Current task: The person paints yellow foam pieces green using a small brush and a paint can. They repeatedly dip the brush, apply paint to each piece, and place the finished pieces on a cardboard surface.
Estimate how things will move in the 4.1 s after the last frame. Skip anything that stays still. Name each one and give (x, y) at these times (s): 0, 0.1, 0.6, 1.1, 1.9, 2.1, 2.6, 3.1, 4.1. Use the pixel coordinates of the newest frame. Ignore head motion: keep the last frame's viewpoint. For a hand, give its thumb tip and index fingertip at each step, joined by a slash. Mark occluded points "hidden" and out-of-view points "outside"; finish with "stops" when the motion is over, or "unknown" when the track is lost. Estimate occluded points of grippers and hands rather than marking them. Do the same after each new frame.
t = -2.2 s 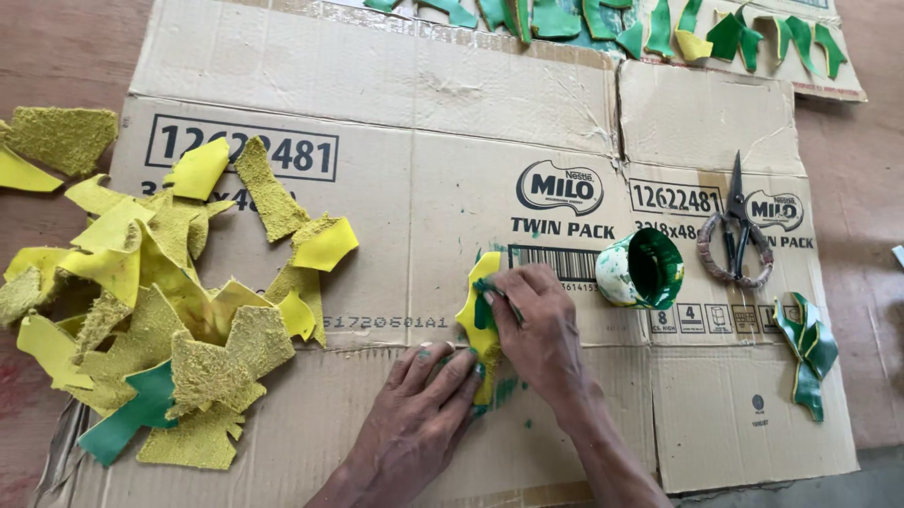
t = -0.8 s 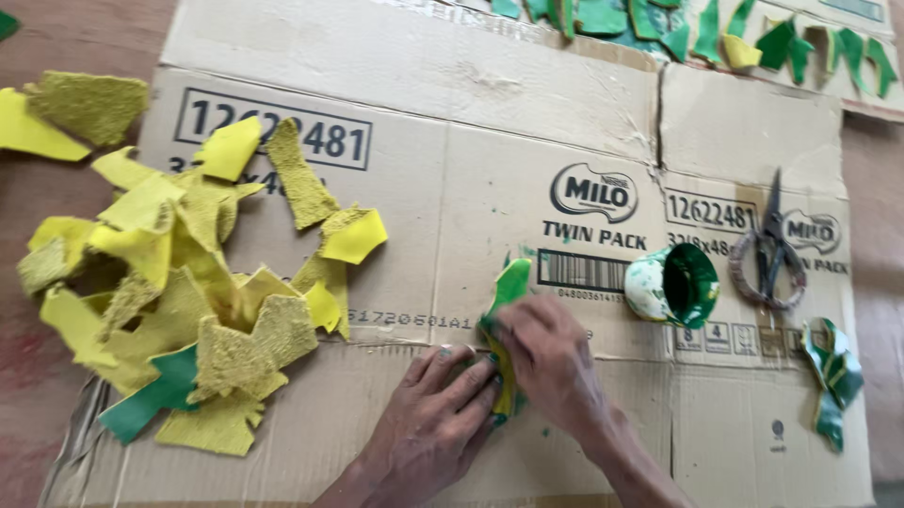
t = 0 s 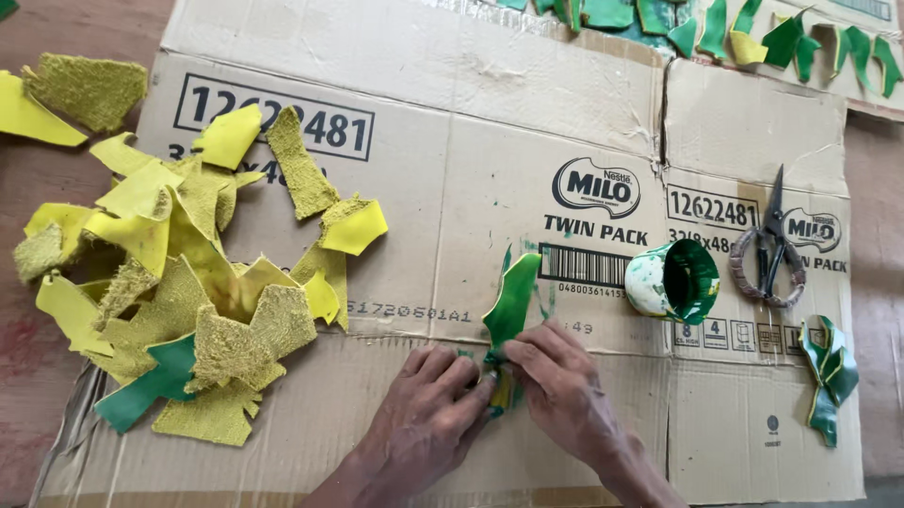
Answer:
long yellow foam piece painted green: (508, 322) (502, 323) (504, 330) (502, 329) (519, 367) (515, 346) (513, 348) (510, 349) (509, 339)
small green paint-soaked dauber: (496, 356) (497, 344) (523, 249) (481, 345) (533, 366) (512, 365) (520, 403) (512, 382) (513, 419)
left hand: (483, 414)/(490, 380) (480, 418)/(492, 383) (477, 422)/(491, 388) (489, 425)/(493, 397) (488, 375)/(549, 354) (487, 336)/(530, 328) (478, 330)/(522, 324) (475, 332)/(525, 326) (493, 435)/(488, 387)
right hand: (514, 363)/(506, 346) (515, 348)/(509, 333) (530, 255)/(535, 241) (498, 357)/(489, 339) (543, 382)/(543, 362) (520, 377)/(518, 362) (539, 407)/(519, 388) (535, 400)/(527, 384) (523, 423)/(524, 410)

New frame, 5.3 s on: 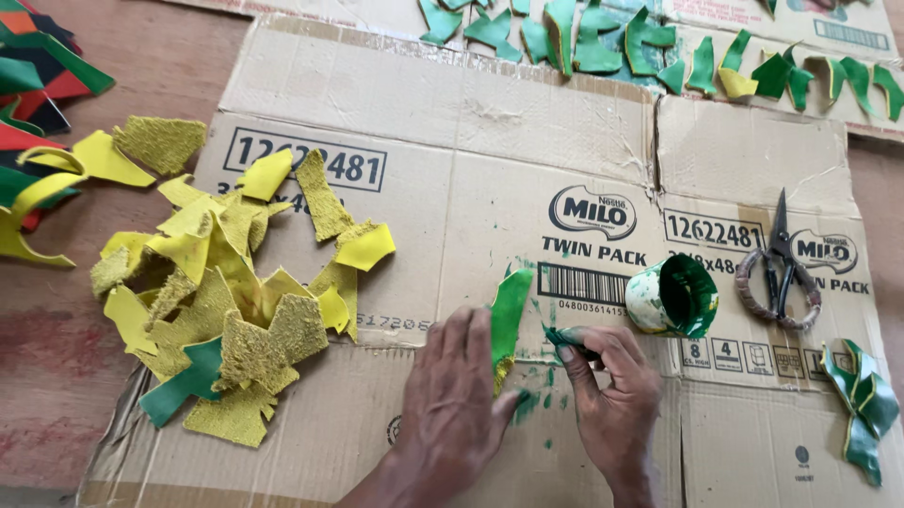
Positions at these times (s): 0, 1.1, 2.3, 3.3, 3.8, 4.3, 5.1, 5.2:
long yellow foam piece painted green: (507, 322) outside outside outside stops
curled L-shaped yellow foam piece: (364, 246) (364, 246) (364, 246) (484, 249) (527, 317) (514, 320) (549, 334) (548, 334)
small green paint-soaked dauber: (561, 337) (525, 126) (496, 72) (551, 309) (608, 318) (612, 327) (619, 311) (622, 312)
left hand: (515, 395)/(481, 308) (472, 119)/(429, 37) (438, 11)/outside (465, 267)/(467, 267) (509, 370)/(531, 312) (496, 387)/(508, 332) (538, 401)/(563, 358) (536, 406)/(568, 368)
right hand: (564, 348)/(569, 334) (525, 133)/(532, 122) (497, 76)/(502, 67) (557, 316)/(562, 291) (610, 329)/(622, 311) (614, 341)/(622, 319) (631, 319)/(626, 303) (633, 322)/(627, 307)

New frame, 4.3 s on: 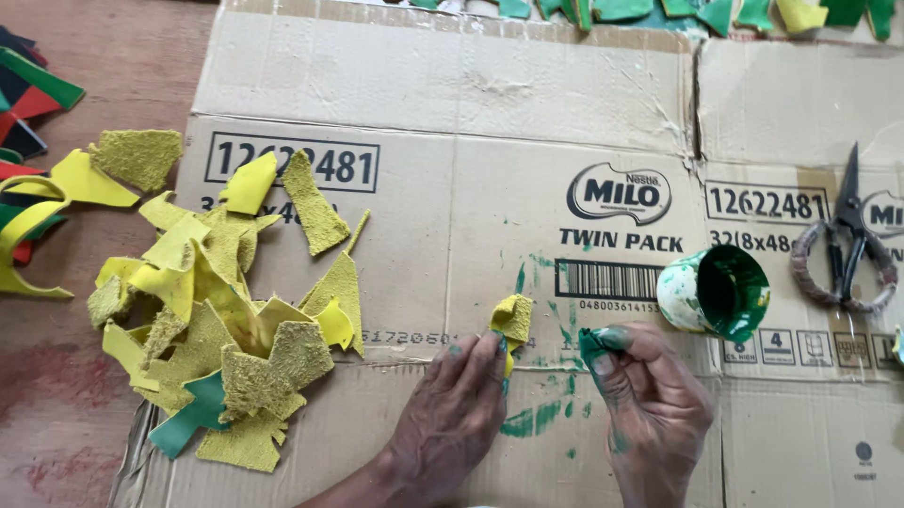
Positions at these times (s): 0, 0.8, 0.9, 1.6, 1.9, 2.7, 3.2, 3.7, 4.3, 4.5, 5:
curled L-shaped yellow foam piece: (510, 323) (548, 337) (548, 336) (535, 329) (547, 311) (566, 318) (574, 317) (574, 321) (548, 331) (556, 343) (592, 345)
small green paint-soaked dauber: (596, 344) (603, 328) (608, 328) (621, 372) (634, 367) (621, 332) (615, 332) (619, 328) (625, 330) (628, 332) (643, 343)
left hand: (485, 400)/(496, 345) (529, 411)/(554, 368) (528, 415)/(559, 378) (568, 408)/(573, 337) (571, 371)/(579, 311) (564, 414)/(557, 342) (559, 385)/(565, 312) (581, 316)/(594, 256) (595, 225)/(620, 187) (566, 182)/(604, 152) (585, 380)/(595, 318)
right hand: (598, 359)/(606, 336) (614, 338)/(611, 320) (619, 340)/(614, 322) (632, 384)/(633, 362) (650, 385)/(651, 366) (627, 342)/(628, 330) (621, 341)/(623, 326) (626, 341)/(625, 326) (629, 338)/(631, 323) (634, 339)/(639, 321) (651, 351)/(655, 337)

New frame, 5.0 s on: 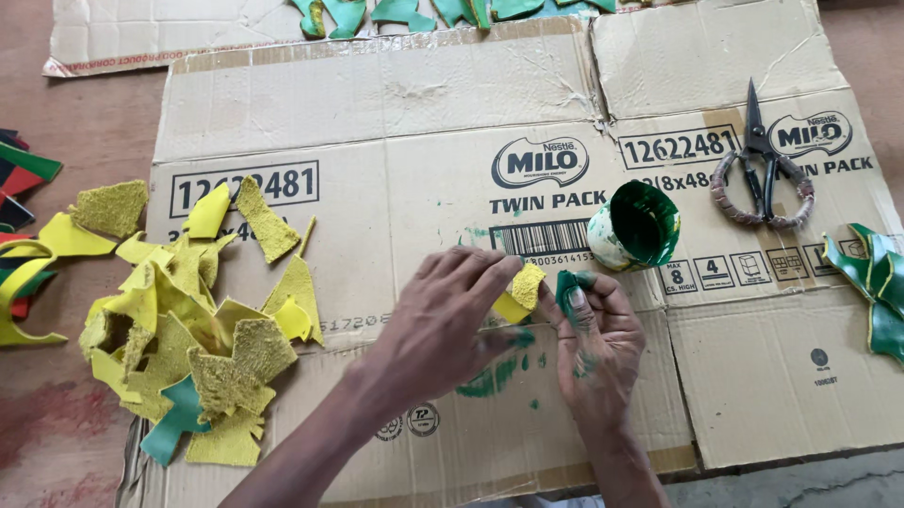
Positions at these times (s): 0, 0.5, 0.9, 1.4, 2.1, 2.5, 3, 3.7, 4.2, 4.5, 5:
curled L-shaped yellow foam piece: (518, 295) (464, 311) (473, 304) (455, 302) (452, 309) (458, 307) (470, 309) (474, 278) (476, 277) (476, 280) (477, 292)
small green paint-soaked dauber: (569, 289) (563, 301) (560, 305) (499, 335) (517, 314) (524, 336) (556, 341) (633, 226) (577, 235) (466, 269) (465, 243)
left hand: (516, 326)/(512, 268) (442, 314)/(457, 291) (445, 317)/(462, 288) (481, 399)/(484, 344) (391, 290)/(353, 248) (460, 352)/(451, 308) (458, 363)/(460, 304) (467, 359)/(478, 312) (500, 377)/(478, 311) (503, 386)/(478, 322) (501, 398)/(485, 330)
right hand: (577, 294)/(578, 281) (579, 314)/(577, 291) (574, 316)/(569, 294) (515, 341)/(510, 319) (528, 321)/(523, 304) (535, 344)/(535, 326) (563, 353)/(562, 330) (635, 226)/(626, 221) (587, 251)/(581, 237) (474, 272)/(470, 258) (475, 251)/(474, 243)

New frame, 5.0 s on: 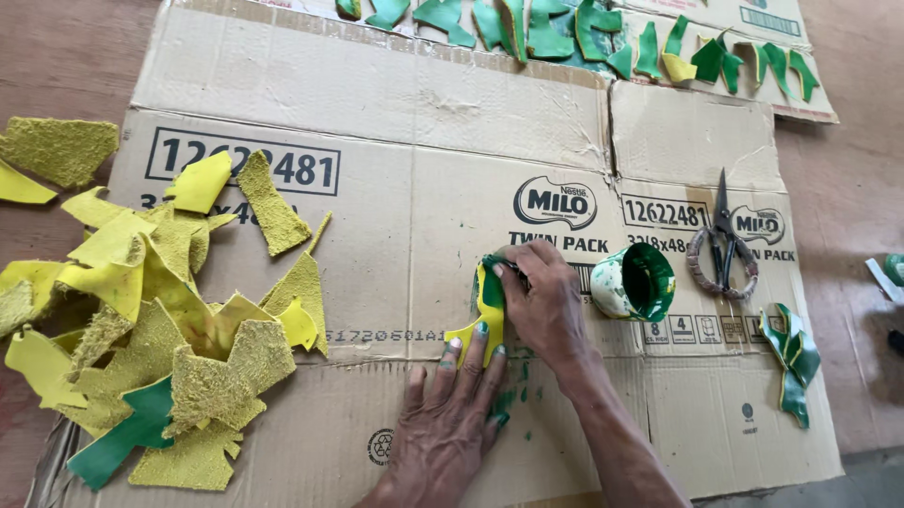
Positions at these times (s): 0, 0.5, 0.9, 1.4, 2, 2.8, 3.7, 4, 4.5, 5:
small green paint-soaked dauber: (493, 264) (497, 257) (487, 270) (487, 303) (488, 316) (502, 365) (476, 327) (464, 354) (466, 364) (478, 353)
left hand: (498, 422)/(496, 353) (495, 413)/(498, 353) (495, 412)/(499, 354) (493, 413)/(498, 353) (488, 411)/(494, 355) (479, 424)/(492, 374) (457, 388)/(440, 334) (458, 384)/(429, 331) (435, 363)/(450, 332) (444, 355)/(456, 331)
right hand: (502, 274)/(502, 266) (504, 263)/(505, 252) (494, 281)/(491, 272) (495, 303)/(491, 293) (502, 321)/(490, 311) (520, 371)/(510, 354) (489, 335)/(484, 322) (483, 354)/(469, 343) (495, 364)/(473, 353) (497, 355)/(476, 347)

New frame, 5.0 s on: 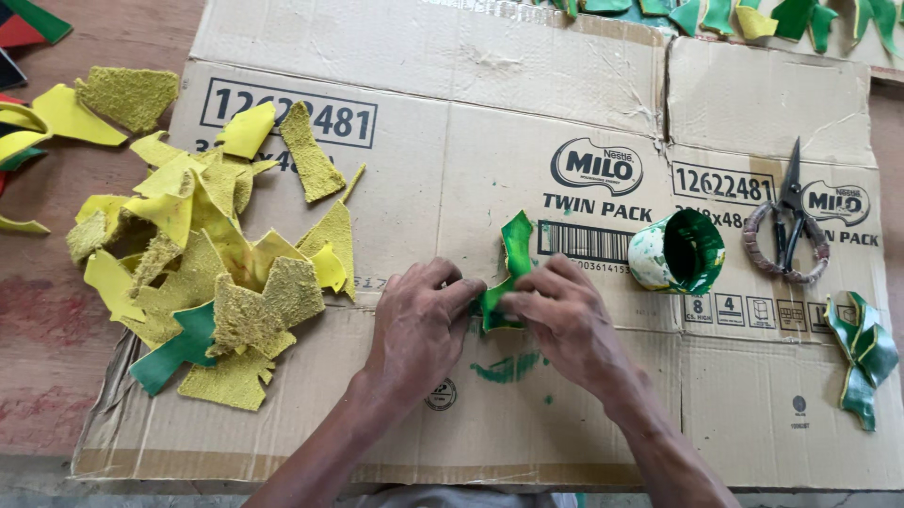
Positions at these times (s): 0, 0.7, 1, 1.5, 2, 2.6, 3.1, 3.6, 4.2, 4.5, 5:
curled L-shaped yellow foam piece: (511, 275) (507, 274) (509, 275) (511, 286) (494, 295) (481, 339) (459, 384) (467, 396) (475, 382) (478, 341) (499, 338)
small green paint-soaked dauber: (501, 310) (508, 274) (492, 290) (510, 343) (578, 363) (568, 360) (569, 364) (562, 367) (556, 391) (555, 385) (577, 355)
left hand: (466, 308)/(480, 285) (463, 305)/(469, 288) (458, 304)/(464, 287) (455, 307)/(466, 292) (454, 312)/(464, 291) (448, 312)/(467, 284) (412, 414)/(486, 308) (434, 434)/(490, 351) (441, 378)/(478, 365) (416, 421)/(490, 348) (472, 371)/(499, 280)
right hand: (521, 314)/(500, 304) (517, 278)/(517, 266) (502, 295)/(498, 282) (519, 350)/(513, 341) (586, 376)/(590, 358) (573, 370)/(578, 352) (572, 378)/(577, 360) (566, 382)/(570, 362) (560, 404)/(564, 388) (556, 398)/(559, 383) (576, 369)/(579, 348)

